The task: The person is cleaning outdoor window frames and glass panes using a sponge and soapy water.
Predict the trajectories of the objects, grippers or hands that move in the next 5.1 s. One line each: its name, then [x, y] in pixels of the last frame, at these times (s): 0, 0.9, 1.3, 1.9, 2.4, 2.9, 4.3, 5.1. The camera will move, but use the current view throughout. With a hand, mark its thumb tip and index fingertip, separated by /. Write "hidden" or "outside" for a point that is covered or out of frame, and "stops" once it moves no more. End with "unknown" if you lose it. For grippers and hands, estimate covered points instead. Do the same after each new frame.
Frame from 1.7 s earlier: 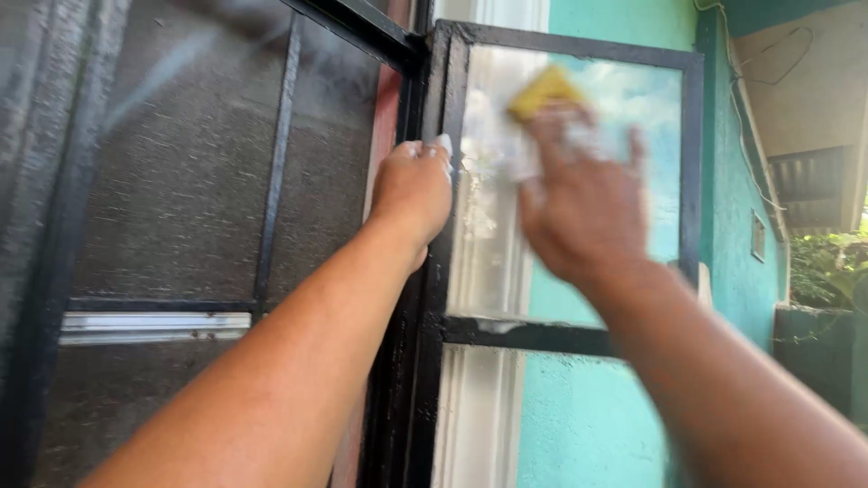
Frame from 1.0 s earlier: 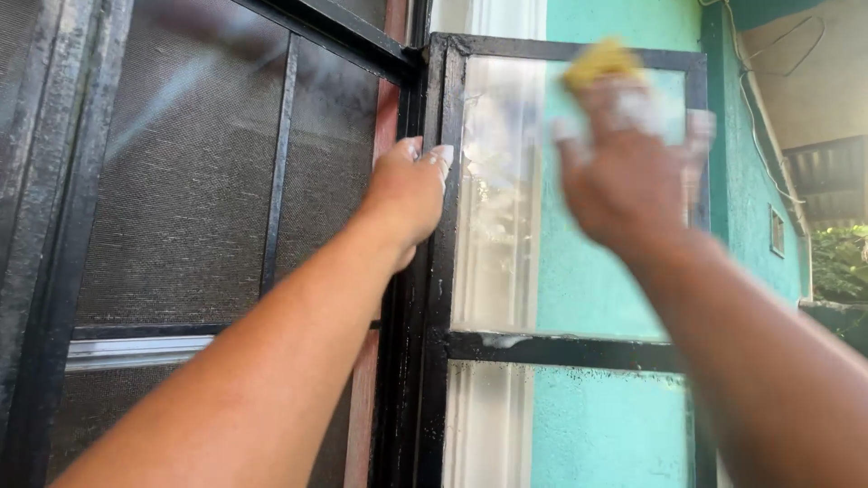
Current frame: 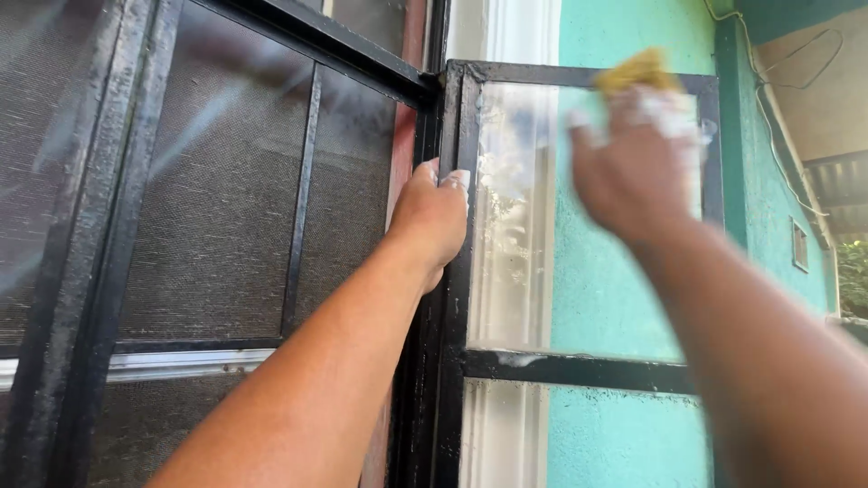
yellow sponge: [637, 79] [519, 85] [664, 88] [668, 114] [671, 113] [517, 133] [464, 124] [496, 207]
left hand: [457, 170]/[446, 161] [461, 167]/[447, 158] [462, 169]/[446, 160] [471, 177]/[449, 168] [482, 182]/[459, 172] [469, 192]/[433, 147] [449, 151]/[458, 135] [478, 231]/[490, 206]
right hand: [568, 122]/[611, 88] [496, 144]/[518, 97] [605, 123]/[641, 99] [609, 151]/[641, 126] [624, 163]/[651, 130] [521, 183]/[514, 153] [500, 242]/[513, 187] [520, 260]/[520, 207]

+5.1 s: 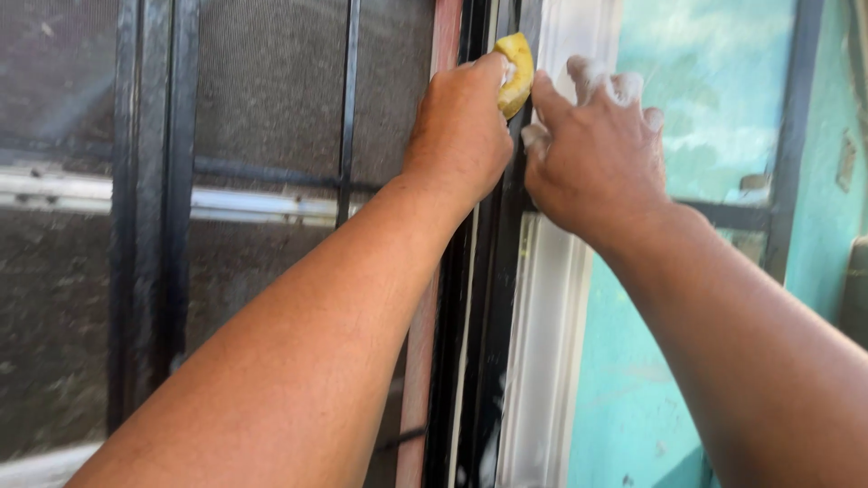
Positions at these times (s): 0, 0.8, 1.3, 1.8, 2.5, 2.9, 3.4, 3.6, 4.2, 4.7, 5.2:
yellow sponge: [513, 73] [456, 227] [457, 128] [533, 23] [570, 3] [591, 39] [572, 123] [573, 161] [577, 346] outside outside
left hand: [491, 104]/[506, 73] [433, 271]/[452, 222] [443, 171]/[451, 131] [516, 43]/[518, 17] [548, 5]/[537, 3] [562, 45]/[566, 18] [546, 121]/[544, 113] [541, 190]/[565, 159] [542, 402]/[567, 343] outside outside
right hand: [536, 138]/[542, 74] [532, 193]/[523, 116] [513, 189]/[502, 152] [548, 167]/[561, 124] [583, 156]/[597, 96] [604, 151]/[609, 107] [609, 185]/[604, 143] [614, 240]/[611, 180] [661, 397]/[641, 298] outside/[748, 452] outside/[807, 454]

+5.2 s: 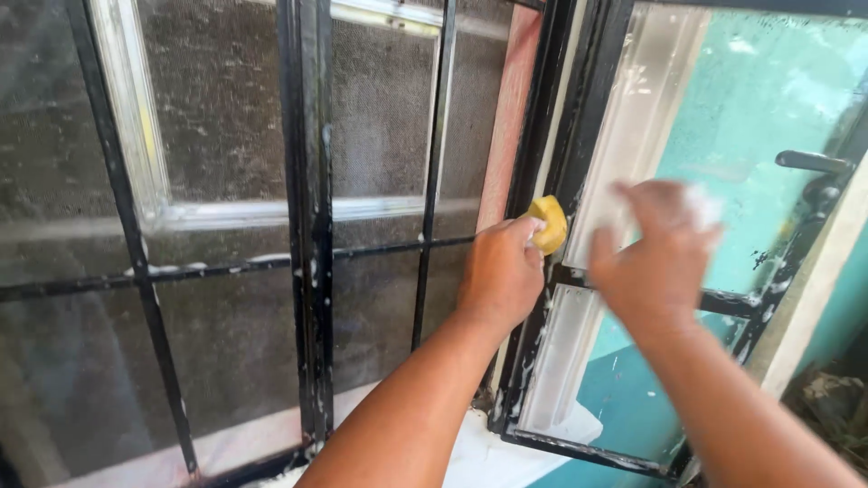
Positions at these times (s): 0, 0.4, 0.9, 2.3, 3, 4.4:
yellow sponge: [547, 224] [514, 227] [515, 253] [377, 280] [423, 236] [442, 241]
left hand: [532, 240]/[543, 220] [509, 246]/[517, 227] [508, 272]/[511, 251] [358, 325]/[362, 291] [406, 252]/[374, 244] [386, 306]/[357, 255]
right hand: [607, 230]/[619, 190] [691, 181]/[737, 118] [665, 211]/[695, 154] [391, 276]/[392, 258] [445, 255]/[433, 234] [450, 272]/[448, 246]

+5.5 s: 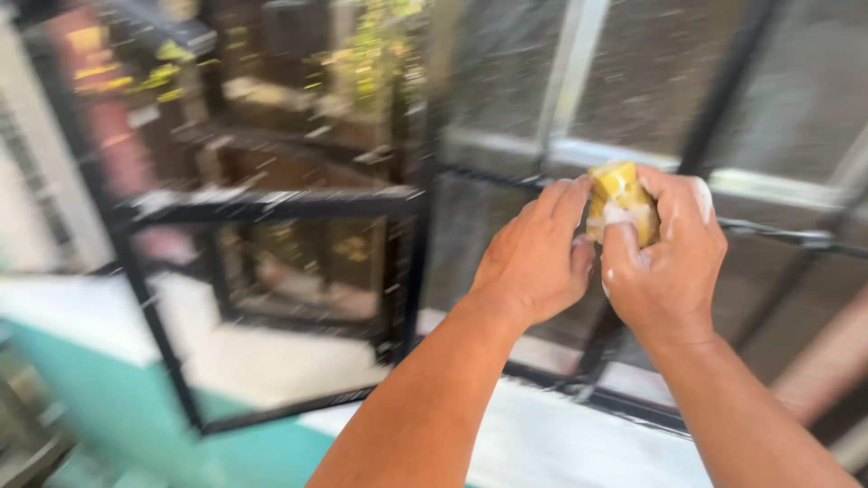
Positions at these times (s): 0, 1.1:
yellow sponge: [620, 203] outside
left hand: [582, 245]/[583, 181] outside
right hand: [627, 212]/[633, 183] outside

